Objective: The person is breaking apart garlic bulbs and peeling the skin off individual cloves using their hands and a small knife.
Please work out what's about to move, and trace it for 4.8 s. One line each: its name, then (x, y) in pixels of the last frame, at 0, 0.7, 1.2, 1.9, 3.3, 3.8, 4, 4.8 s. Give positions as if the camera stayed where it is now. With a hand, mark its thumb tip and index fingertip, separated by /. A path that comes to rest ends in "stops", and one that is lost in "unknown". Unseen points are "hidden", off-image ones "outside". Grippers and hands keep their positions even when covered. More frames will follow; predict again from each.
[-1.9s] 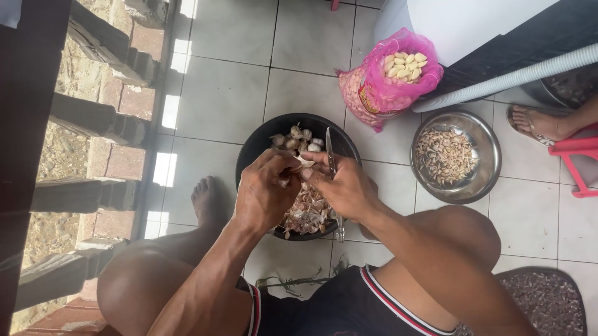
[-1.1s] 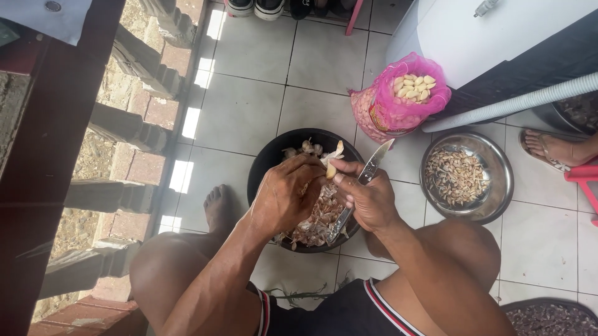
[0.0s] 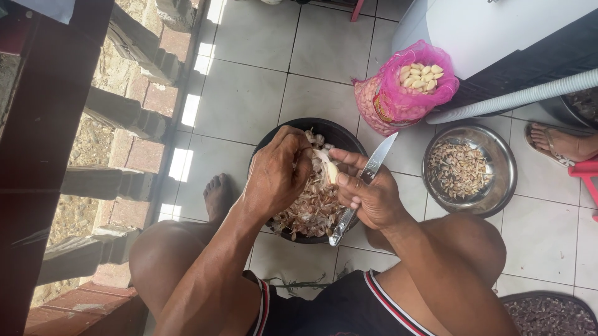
small steel knife: (363, 186) (357, 186) (353, 188) (353, 190) (358, 192) (359, 195) (362, 194) (443, 125)
garlic clove: (331, 172) (333, 164) (328, 170) (333, 157) (328, 184) (333, 178) (336, 181) (429, 109)
left hand: (306, 151)/(305, 157) (323, 166)/(323, 169) (307, 150)/(305, 151) (325, 162)/(322, 169) (320, 177)/(320, 176) (324, 178)/(324, 181) (317, 168)/(316, 172) (273, 185)/(277, 178)
right hand: (339, 178)/(333, 153) (338, 169)/(338, 160) (331, 171)/(325, 161) (339, 163)/(342, 156) (330, 191)/(335, 181) (335, 186)/(330, 165) (334, 190)/(337, 159) (431, 110)/(434, 102)

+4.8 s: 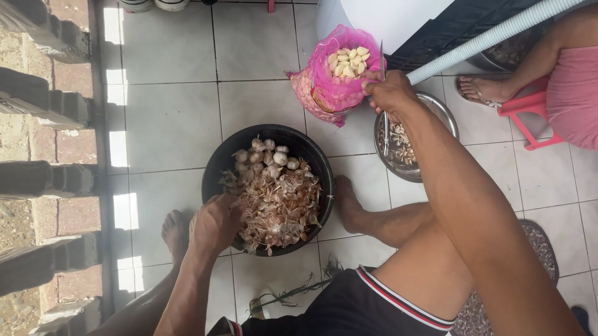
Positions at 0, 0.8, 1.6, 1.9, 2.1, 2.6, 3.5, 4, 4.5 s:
small steel knife: (384, 98) (328, 157) (329, 154) (331, 156) (334, 155) (333, 172) (329, 175) (326, 177) (348, 190)
garlic bulb: hidden hidden hidden hidden hidden (305, 172) (319, 198) (297, 187) (312, 191)
left hand: (233, 211)/(235, 202) (257, 182)/(249, 171) (221, 190)/(222, 191) (229, 212)/(228, 208) (235, 199)/(235, 193) (300, 184)/(297, 167) (317, 211)/(316, 191) (287, 180)/(290, 173) (244, 164)/(245, 149)
right hand: (368, 87)/(369, 76) (323, 167)/(332, 144) (321, 162)/(333, 137) (325, 163)/(336, 138) (327, 163)/(338, 137) (323, 179)/(321, 158) (332, 207)/(319, 195) (311, 189)/(294, 184) (330, 198)/(310, 173)

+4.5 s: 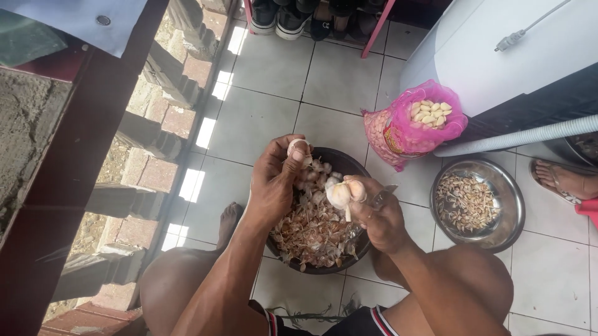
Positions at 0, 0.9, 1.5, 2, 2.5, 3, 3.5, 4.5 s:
small steel knife: (376, 203) (374, 187) (371, 186) (368, 197) (376, 195) (381, 195) (383, 186) (343, 179)
garlic bulb: (344, 194) (337, 176) (334, 176) (348, 183) (352, 177) (353, 179) (355, 174) (317, 191)
left hand: (298, 149)/(301, 141) (346, 190)/(332, 184) (322, 180)/(319, 193) (322, 191)/(326, 200) (321, 206)/(310, 210) (325, 178)/(317, 187) (295, 215)/(281, 212) (313, 199)/(310, 191)
right hand: (358, 204)/(346, 179) (350, 175)/(344, 174) (350, 177)/(346, 168) (363, 175)/(348, 163) (364, 175)/(360, 160) (363, 178)/(363, 159) (365, 171)/(365, 166) (329, 173)/(326, 185)

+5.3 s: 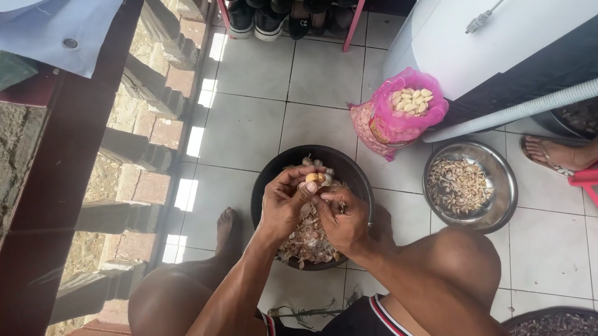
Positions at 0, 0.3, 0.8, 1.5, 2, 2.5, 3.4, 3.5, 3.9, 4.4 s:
small steel knife: (341, 207) (342, 205) (360, 196) (322, 190) (322, 191) (323, 193) (312, 198) (312, 200) (340, 222) (348, 213)
garlic bulb: (314, 180) (313, 183) (320, 189) (311, 181) (314, 183) (315, 183) (307, 190) (309, 191) (312, 193) (311, 202)
left hand: (317, 185)/(315, 168) (311, 183)/(314, 174) (319, 192)/(323, 180) (312, 186)/(317, 174) (320, 187)/(323, 184) (319, 187)/(325, 181) (309, 192)/(316, 197) (311, 193)/(318, 193) (309, 196)/(315, 184) (325, 214)/(316, 199)
right hand: (315, 199)/(323, 197) (319, 199)/(321, 198) (326, 191)/(328, 183) (333, 202)/(322, 174) (329, 199)/(321, 181) (325, 201)/(320, 184) (320, 207)/(314, 191) (319, 208)/(313, 196) (328, 199)/(322, 192) (327, 198)/(324, 192)

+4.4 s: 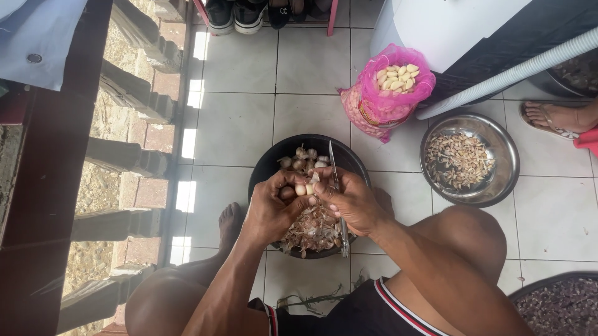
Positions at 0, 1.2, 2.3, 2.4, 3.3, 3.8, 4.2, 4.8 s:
small steel knife: (338, 197) (339, 198) (340, 197) (338, 196) (345, 195) (398, 144) (358, 176) (339, 184)
garlic clove: (310, 189) (320, 178) (316, 178) (315, 177) (318, 183) (381, 121) hidden hidden
left hand: (314, 200)/(304, 186) (318, 190)/(309, 185) (308, 181)/(306, 184) (305, 180)/(304, 185) (301, 175)/(308, 191) (283, 204)/(285, 203) (305, 191)/(300, 177) (318, 183)/(306, 179)
right hand: (316, 184)/(312, 178) (320, 175)/(328, 180) (321, 174)/(313, 174) (317, 180)/(311, 174) (323, 185)/(324, 180) (385, 123)/(389, 120) (328, 157)/(325, 159) (314, 173)/(310, 161)

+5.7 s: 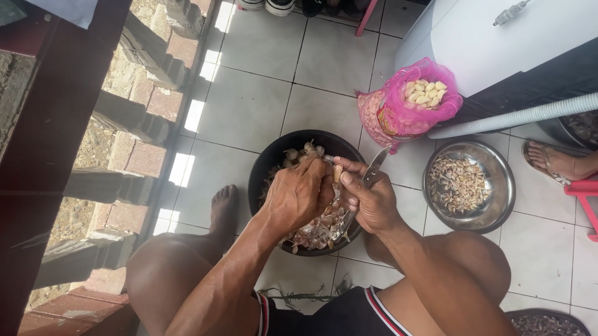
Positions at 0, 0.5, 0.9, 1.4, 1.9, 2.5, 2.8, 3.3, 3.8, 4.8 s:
small steel knife: (362, 191) (361, 191) (360, 194) (361, 192) (363, 195) (357, 194) (357, 197) (357, 194) (356, 198) (434, 125)
garlic clove: (337, 173) (338, 167) (336, 171) (340, 170) (339, 175) (333, 174) (333, 177) (335, 170) (335, 178) (430, 102)
left hand: (333, 172)/(326, 176) (338, 176)/(329, 171) (331, 168)/(326, 170) (338, 178)/(331, 172) (333, 174)/(327, 181) (335, 182)/(327, 172) (328, 165)/(324, 167) (332, 176)/(328, 176) (326, 164)/(321, 167) (288, 197)/(282, 204)
right hand: (343, 174)/(337, 158) (346, 169)/(346, 159) (345, 171)/(343, 161) (347, 168)/(344, 161) (345, 175)/(339, 160) (338, 174)/(332, 161) (337, 179)/(332, 166) (341, 173)/(337, 162) (340, 175)/(333, 164) (436, 98)/(437, 100)

